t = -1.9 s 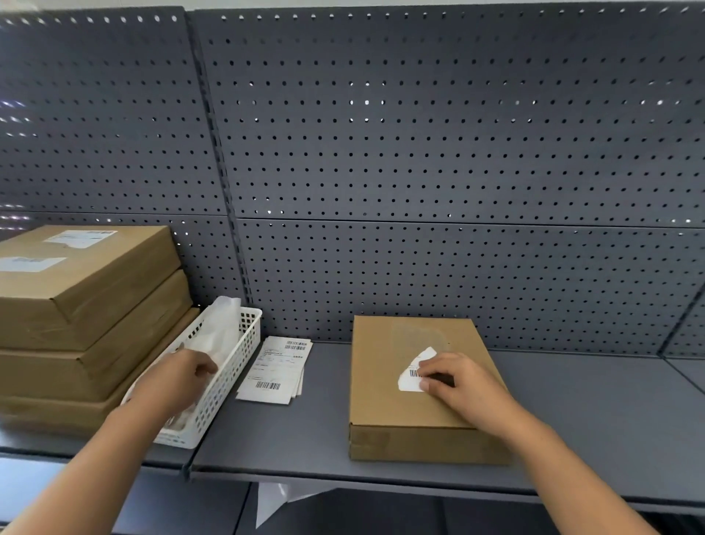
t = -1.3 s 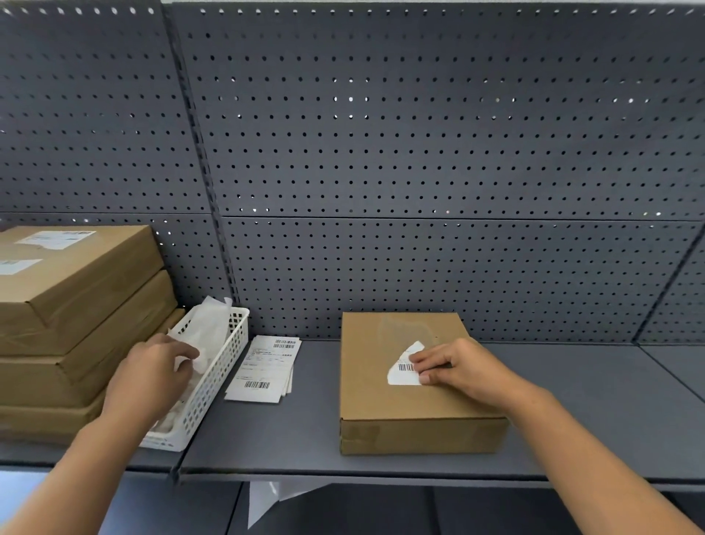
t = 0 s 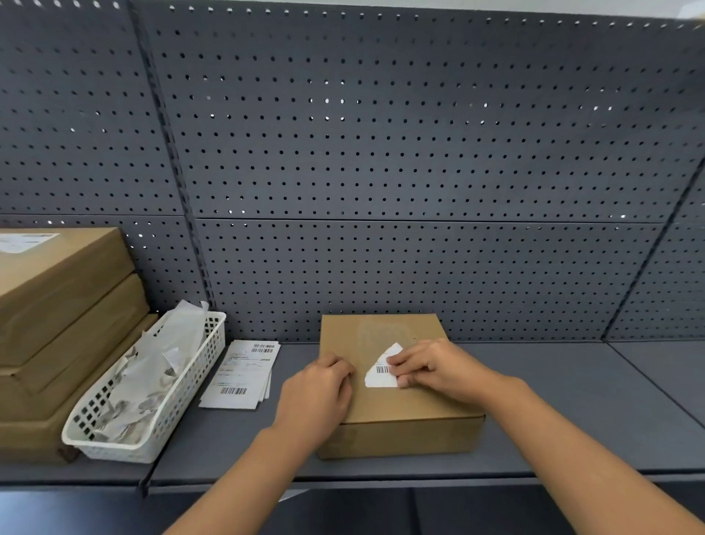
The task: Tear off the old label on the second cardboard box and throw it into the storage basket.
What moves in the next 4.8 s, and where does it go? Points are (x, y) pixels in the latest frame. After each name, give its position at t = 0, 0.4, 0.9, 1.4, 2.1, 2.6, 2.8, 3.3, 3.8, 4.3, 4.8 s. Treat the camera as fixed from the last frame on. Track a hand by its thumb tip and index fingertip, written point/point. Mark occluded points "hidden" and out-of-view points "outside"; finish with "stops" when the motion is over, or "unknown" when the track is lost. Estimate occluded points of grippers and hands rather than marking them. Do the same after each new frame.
torn white barcode label: (382, 368) (381, 368) (382, 368) (380, 370) (378, 372) (377, 374) (373, 374) (396, 337) (402, 318) (343, 336) (295, 351)
left hand: (347, 372)/(355, 366) (351, 370)/(356, 367) (349, 369)/(354, 368) (350, 388)/(349, 389) (330, 419)/(340, 396) (339, 400)/(342, 389) (338, 403)/(341, 391) (334, 418)/(340, 394) (350, 358)/(354, 346) (338, 330)/(340, 330) (293, 348)/(298, 341)
right hand: (399, 381)/(390, 370) (397, 370)/(389, 375) (395, 365)/(389, 365) (388, 376)/(396, 379) (391, 372)/(395, 377) (379, 380)/(383, 375) (375, 373)/(387, 371) (408, 326)/(412, 337) (421, 302)/(420, 313) (363, 330)/(361, 332) (312, 363)/(303, 351)

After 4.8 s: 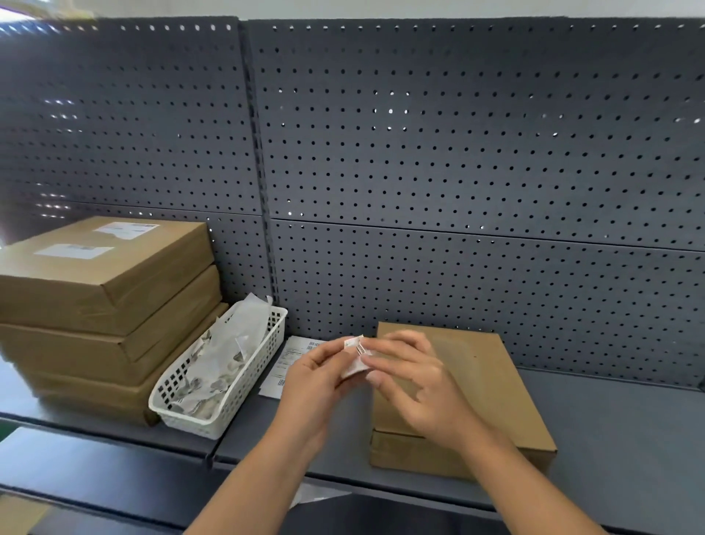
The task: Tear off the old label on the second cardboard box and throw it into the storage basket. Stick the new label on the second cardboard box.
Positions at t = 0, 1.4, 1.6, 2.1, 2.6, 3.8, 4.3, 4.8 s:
whole white shipping label: (286, 366) (286, 366) (286, 366) (286, 366) (303, 362) (342, 351) (406, 303) (407, 307)
left hand: (354, 352)/(359, 345) (201, 367)/(213, 359) (178, 382)/(205, 361) (208, 345)/(221, 334) (306, 393)/(309, 369) (331, 341)/(336, 344) (417, 347)/(423, 331) (419, 357)/(426, 335)
right hand: (373, 369)/(364, 356) (392, 378)/(383, 366) (392, 378)/(383, 366) (392, 378)/(383, 366) (392, 377)/(382, 366) (427, 357)/(413, 354) (434, 349)/(424, 328) (437, 349)/(428, 331)

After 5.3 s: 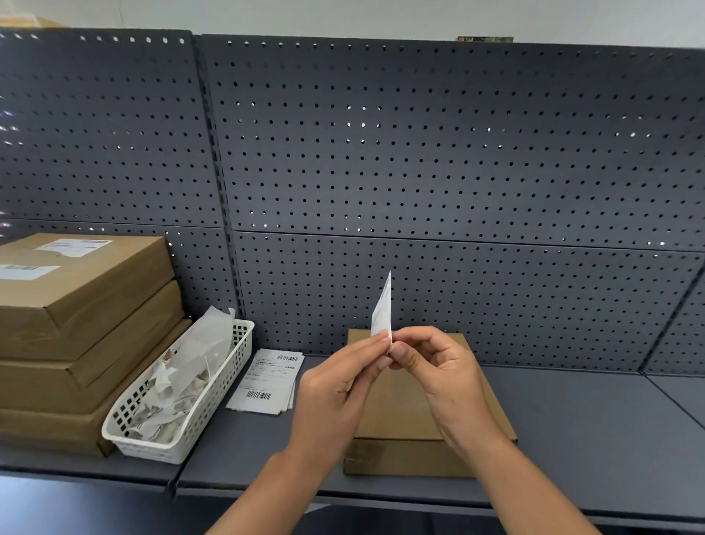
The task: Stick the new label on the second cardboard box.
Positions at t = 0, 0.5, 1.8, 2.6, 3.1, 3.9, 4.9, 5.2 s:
whole white shipping label: (382, 313) (401, 323) (407, 352) (396, 362) (392, 353) (382, 338) (201, 302) (95, 303)
translucent label backing paper: hidden hidden hidden (404, 373) (402, 365) (419, 375) (366, 336) (290, 302)
left hand: (382, 362)/(386, 338) (386, 358)/(392, 339) (389, 353)/(401, 348) (361, 351)/(377, 355) (358, 346)/(392, 347) (352, 343)/(359, 348) (166, 328)/(178, 326) (62, 336)/(78, 332)
right hand: (395, 348)/(392, 339) (395, 343)/(389, 347) (399, 351)/(399, 358) (421, 362)/(422, 359) (396, 361)/(398, 366) (433, 359)/(424, 355) (369, 339)/(364, 320) (281, 343)/(274, 315)

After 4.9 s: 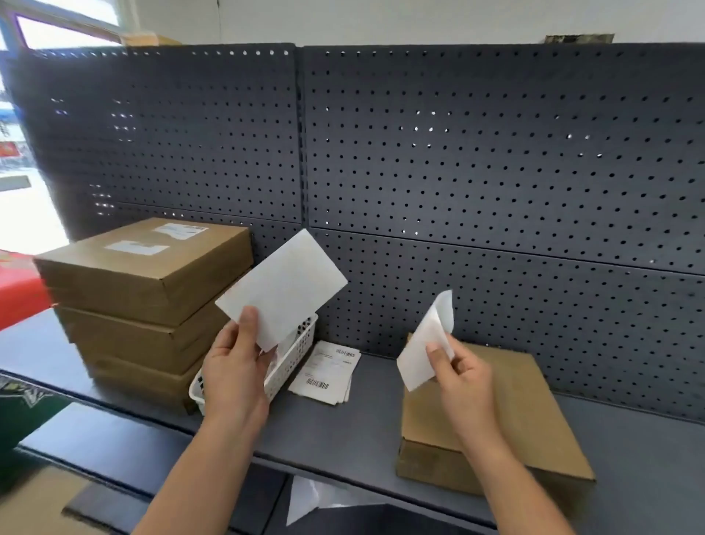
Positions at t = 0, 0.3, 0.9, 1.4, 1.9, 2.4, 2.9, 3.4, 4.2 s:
whole white shipping label: (282, 289) (202, 281) (125, 287) (124, 286) (127, 271) (222, 272) (369, 281) (445, 318) (480, 351)
translucent label backing paper: (426, 342) (355, 299) (273, 336) (262, 352) (259, 333) (255, 340) stops
left hand: (251, 309)/(260, 309) (173, 305)/(183, 304) (66, 313)/(88, 307) (73, 308)/(90, 304) (74, 297)/(92, 291) (189, 284)/(204, 286) (359, 310)/(363, 309) (437, 366)/(447, 343) (455, 354)/(457, 343)
right hand: (432, 345)/(428, 325) (345, 337)/(340, 309) (228, 370)/(246, 366) (217, 383)/(231, 372) (211, 353)/(239, 364) (305, 298)/(289, 295) (406, 275)/(380, 299) (473, 325)/(464, 333) (502, 382)/(501, 362)

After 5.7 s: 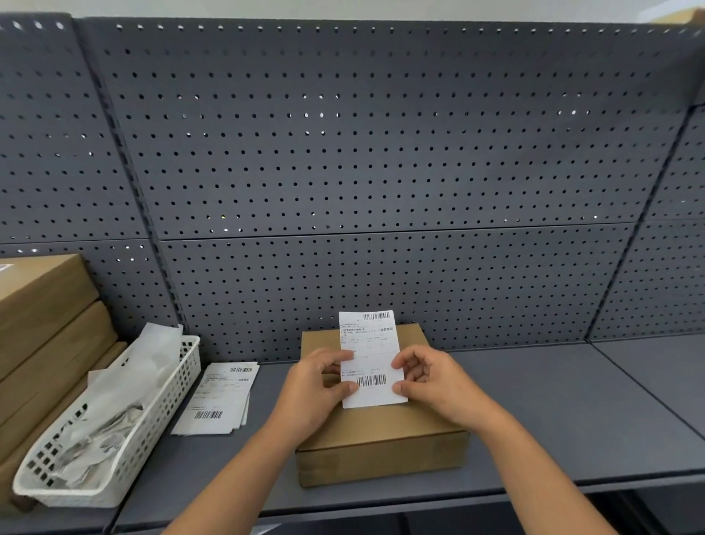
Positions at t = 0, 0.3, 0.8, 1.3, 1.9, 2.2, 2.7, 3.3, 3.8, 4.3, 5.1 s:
whole white shipping label: (371, 359) (371, 360) (370, 359) (370, 362) (366, 361) (370, 361) (369, 366) (368, 368) (369, 373) stops
left hand: (353, 384)/(353, 354) (354, 388)/(353, 359) (369, 398)/(357, 360) (353, 390)/(357, 365) (359, 385)/(342, 343) (371, 375)/(351, 330) (352, 371)/(348, 342) (359, 355)/(344, 340) (352, 351)/(337, 336) (344, 347)/(334, 343) (338, 341)/(327, 340)
right hand: (395, 390)/(394, 370) (396, 391)/(394, 373) (369, 391)/(395, 364) (392, 376)/(398, 339) (362, 362)/(392, 362) (366, 365)/(395, 361) (390, 361)/(399, 358) (371, 347)/(401, 353) (382, 347)/(402, 347) (377, 339)/(405, 341) (395, 342)/(401, 336)

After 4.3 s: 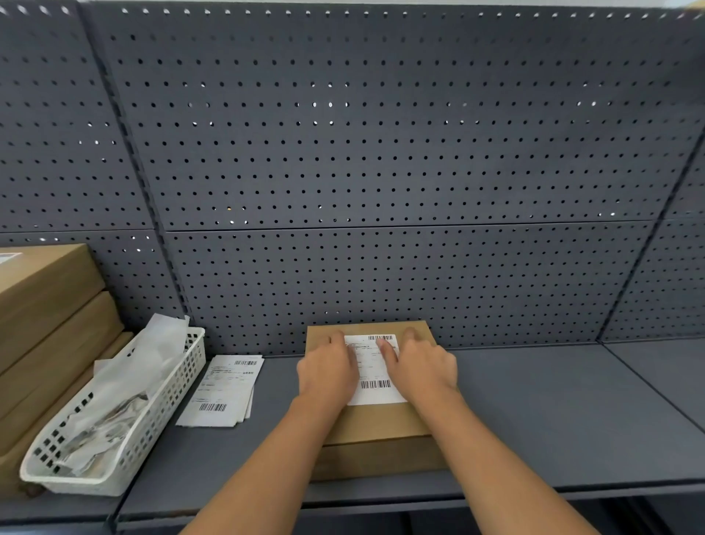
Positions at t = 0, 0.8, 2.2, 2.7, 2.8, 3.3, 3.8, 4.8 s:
left hand: (349, 343)/(340, 338) (343, 336)/(332, 335) (352, 324)/(339, 328) (347, 329)/(356, 316) (356, 336)/(368, 326) (377, 362)/(380, 340) (375, 361)/(380, 340) (370, 384)/(379, 364)
right hand: (383, 336)/(411, 338) (401, 339)/(408, 333) (380, 324)/(405, 325) (396, 337)/(403, 341) (399, 341)/(391, 338) (397, 358)/(379, 337) (394, 358)/(377, 341) (393, 375)/(381, 369)

